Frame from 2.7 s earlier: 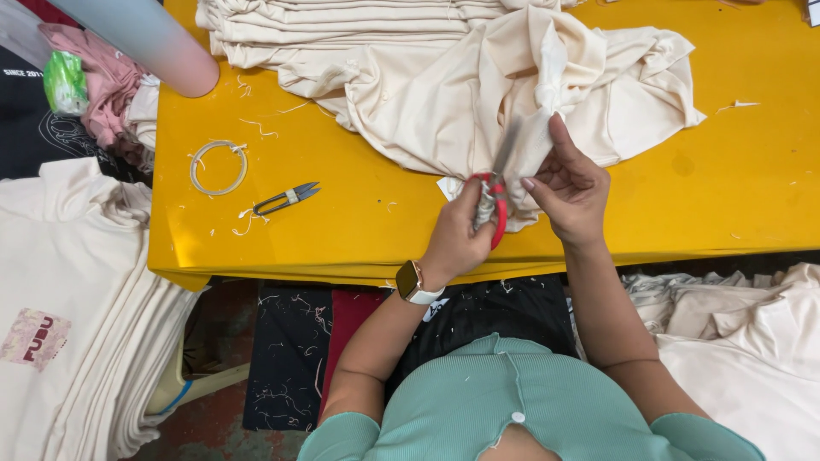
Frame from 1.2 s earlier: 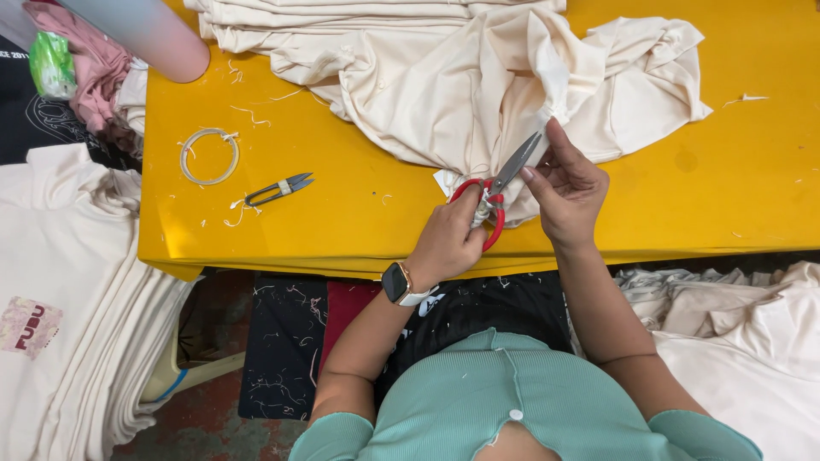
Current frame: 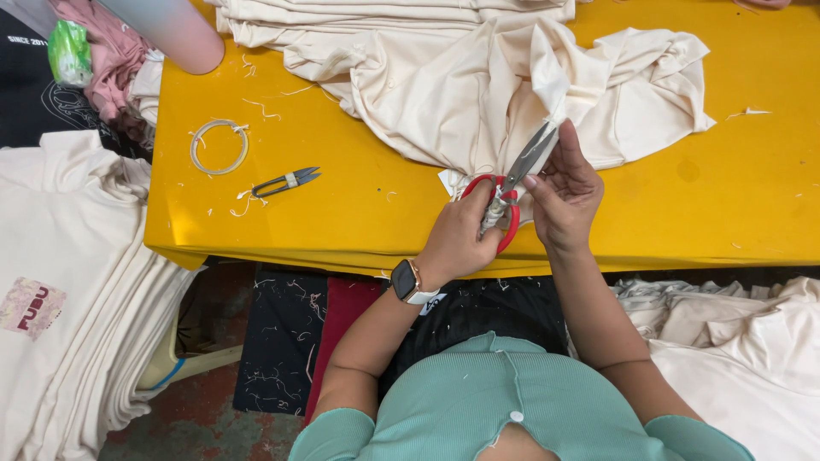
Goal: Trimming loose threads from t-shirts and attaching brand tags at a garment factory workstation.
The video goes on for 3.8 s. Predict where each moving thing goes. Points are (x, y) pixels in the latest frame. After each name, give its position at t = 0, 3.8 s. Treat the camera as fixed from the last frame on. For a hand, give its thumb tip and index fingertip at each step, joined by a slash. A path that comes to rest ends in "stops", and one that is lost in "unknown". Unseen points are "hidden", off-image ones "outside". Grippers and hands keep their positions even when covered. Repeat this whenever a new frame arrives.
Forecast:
red-handled scissors: (507, 184) (247, 155)
cream FUBU t-shirt: (512, 99) (504, 57)
left hand: (494, 230)/(502, 194) (256, 170)/(237, 147)
right hand: (522, 178)/(569, 127) (788, 179)/(798, 166)

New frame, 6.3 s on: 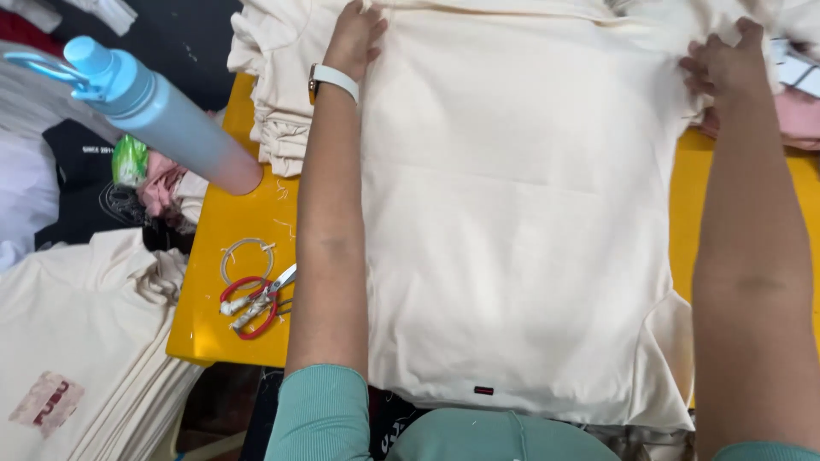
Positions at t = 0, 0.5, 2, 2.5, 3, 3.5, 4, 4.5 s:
cream FUBU t-shirt: (519, 211) (502, 236) (538, 179) (397, 325) outside outside outside (136, 448)
left hand: (375, 5)/outside (326, 311)/(308, 323) (359, 187)/(397, 176) unknown
right hand: (698, 44)/(733, 22) (706, 320)/(711, 323) (719, 233)/(623, 209) unknown

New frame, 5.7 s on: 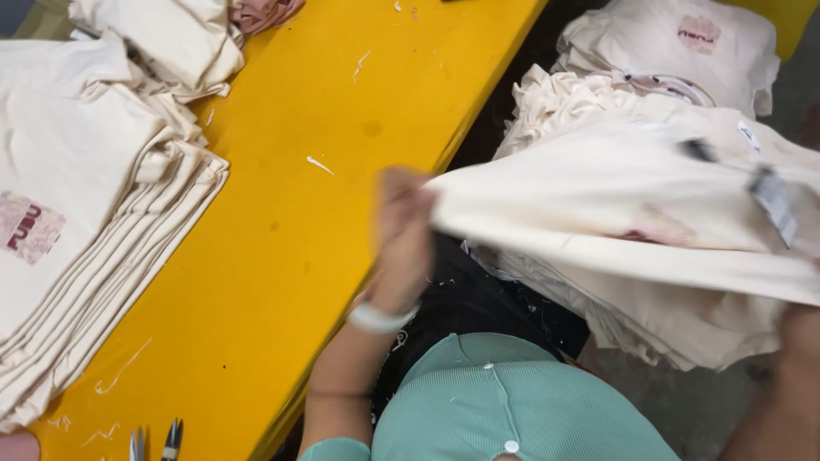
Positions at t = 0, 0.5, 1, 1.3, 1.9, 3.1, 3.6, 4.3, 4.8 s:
small black thread snips: (172, 443) (172, 443) (172, 443) (172, 443) (172, 443) (173, 356) (199, 327) (198, 328) (170, 346)
cream FUBU t-shirt: (634, 211) (193, 285) (304, 268) (293, 273) (287, 280) (293, 262) stops
left hand: (427, 200)/(421, 193) outside outside (174, 431)/(178, 419) (163, 367)/(159, 356) (153, 389)/(151, 392) (185, 339)/(168, 340) (186, 340)/(172, 343) (163, 353)/(152, 359)

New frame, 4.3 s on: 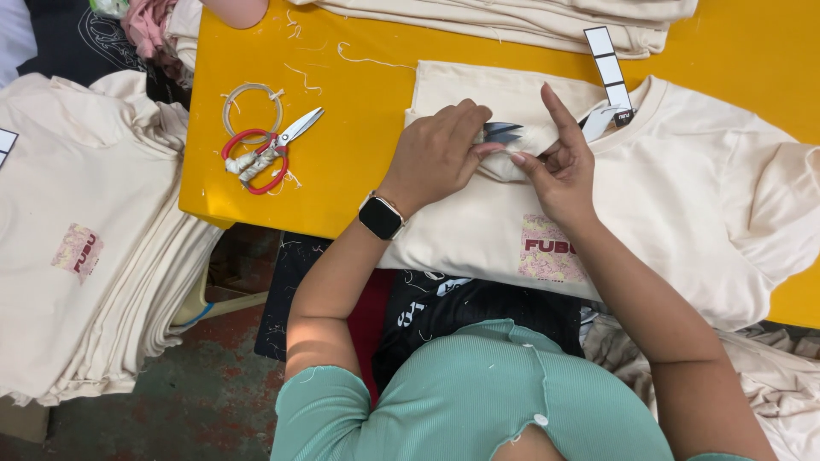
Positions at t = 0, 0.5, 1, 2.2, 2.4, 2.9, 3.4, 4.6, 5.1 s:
small black thread snips: (496, 132) (459, 106) (338, 91) (479, 231) (485, 226) (520, 205) (459, 212) (447, 183) (451, 165)
cream FUBU t-shirt: (596, 199) (596, 196) (581, 197) (585, 219) (581, 212) (580, 207) (579, 207) (569, 197) (571, 204)
left hand: (500, 141)/(484, 122) (474, 121)/(451, 101) (352, 103)/(341, 85) (486, 242)/(477, 225) (495, 236)/(484, 219) (531, 227)/(511, 203) (475, 223)/(452, 209) (462, 195)/(464, 166) (466, 165)/(470, 152)
right hand: (512, 154)/(550, 92) (512, 153)/(550, 92) (514, 149)/(535, 89) (584, 340)/(576, 334) (644, 288)/(645, 281) (588, 266)/(595, 243) (648, 289)/(672, 270) (684, 210)/(700, 193) (700, 205)/(703, 203)

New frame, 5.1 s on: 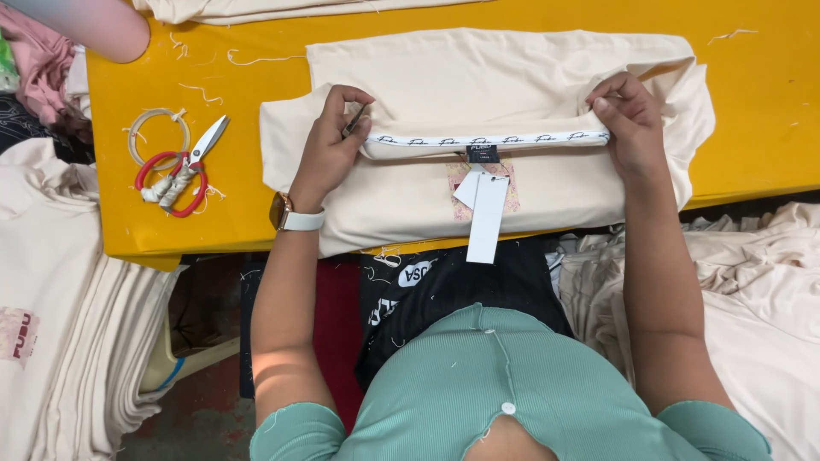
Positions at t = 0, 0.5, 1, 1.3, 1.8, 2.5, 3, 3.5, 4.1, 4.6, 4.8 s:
small black thread snips: (354, 122) (359, 124) (360, 127) (360, 126) (404, 146) (396, 120) (382, 139) (389, 137) (378, 128) (396, 136) (396, 135)
left hand: (368, 119)/(368, 106) (371, 127)/(367, 114) (373, 132)/(364, 119) (373, 131)/(365, 115) (386, 140)/(395, 136) (377, 133)/(385, 119) (383, 146)/(373, 133) (390, 141)/(383, 130) (379, 129)/(384, 128) (398, 143)/(389, 128) (399, 140)/(387, 130)
right hand: (595, 101)/(597, 99) (560, 119)/(561, 118) (488, 137)/(482, 137) (394, 150)/(393, 140) (403, 150)/(406, 140) (407, 142)/(409, 141) (404, 143)/(408, 139) (405, 145)/(407, 140) (411, 144)/(410, 144) (410, 150)/(413, 151) (409, 150)/(413, 152)

